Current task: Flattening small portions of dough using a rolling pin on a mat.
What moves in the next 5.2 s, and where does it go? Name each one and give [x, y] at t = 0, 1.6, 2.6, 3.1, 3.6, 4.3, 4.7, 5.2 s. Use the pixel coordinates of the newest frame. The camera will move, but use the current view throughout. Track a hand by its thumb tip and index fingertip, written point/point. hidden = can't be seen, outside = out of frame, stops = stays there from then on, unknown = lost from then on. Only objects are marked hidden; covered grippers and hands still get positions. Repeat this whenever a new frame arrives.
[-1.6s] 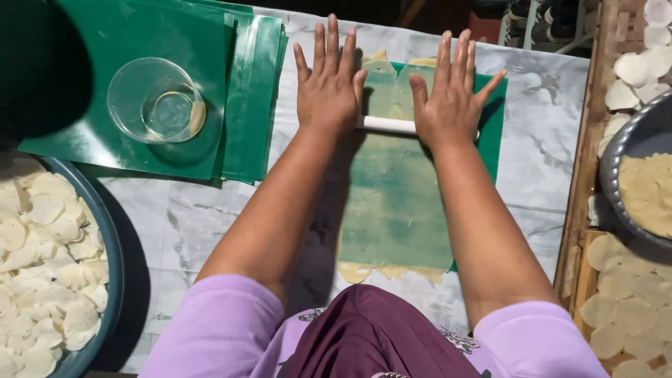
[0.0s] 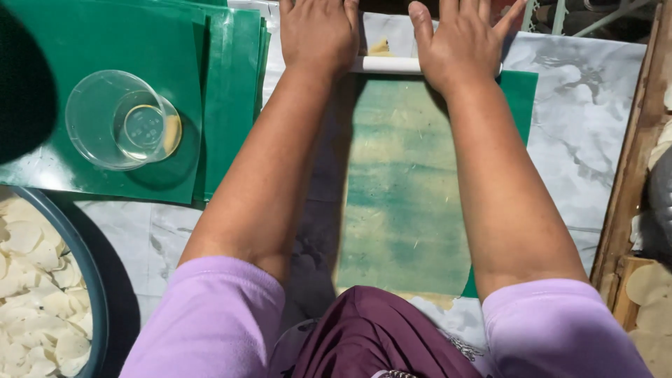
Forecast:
white rolling pin: [393, 65] [389, 57] [391, 80] [388, 65] [387, 112] [397, 78] [517, 68] [522, 46]
right hand: [416, 6]/outside [409, 7]/outside [403, 93]/[428, 38] [440, 83]/[431, 57] [394, 111]/[428, 58] [417, 97]/[414, 78] [543, 133]/[547, 114] [529, 115]/[541, 82]

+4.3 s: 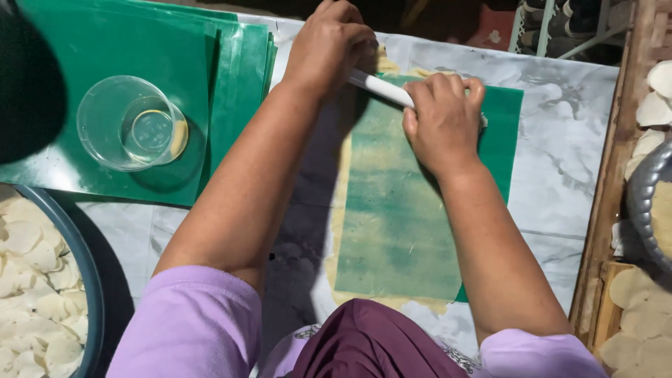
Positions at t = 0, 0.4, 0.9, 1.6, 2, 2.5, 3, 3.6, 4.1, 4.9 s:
white rolling pin: [393, 92] [503, 85] [506, 65] [378, 95] [383, 97] [376, 76] [384, 110] [385, 106] [383, 90] [405, 244]
left hand: [364, 49]/[374, 36] [373, 58]/[369, 48] [346, 111]/[381, 81] [337, 93]/[332, 61] [339, 95]/[325, 55] [324, 81]/[331, 60] [342, 93]/[335, 58] [343, 82]/[332, 42] [351, 82]/[337, 43] [380, 219]/[370, 177]
right hand: [411, 111]/[409, 92] [527, 144]/[531, 127] [515, 127]/[525, 98] [398, 116]/[401, 75] [393, 109]/[421, 63] [415, 89]/[418, 66] [399, 113]/[435, 68] [398, 99]/[438, 56] [410, 80]/[436, 39] [441, 214]/[461, 180]

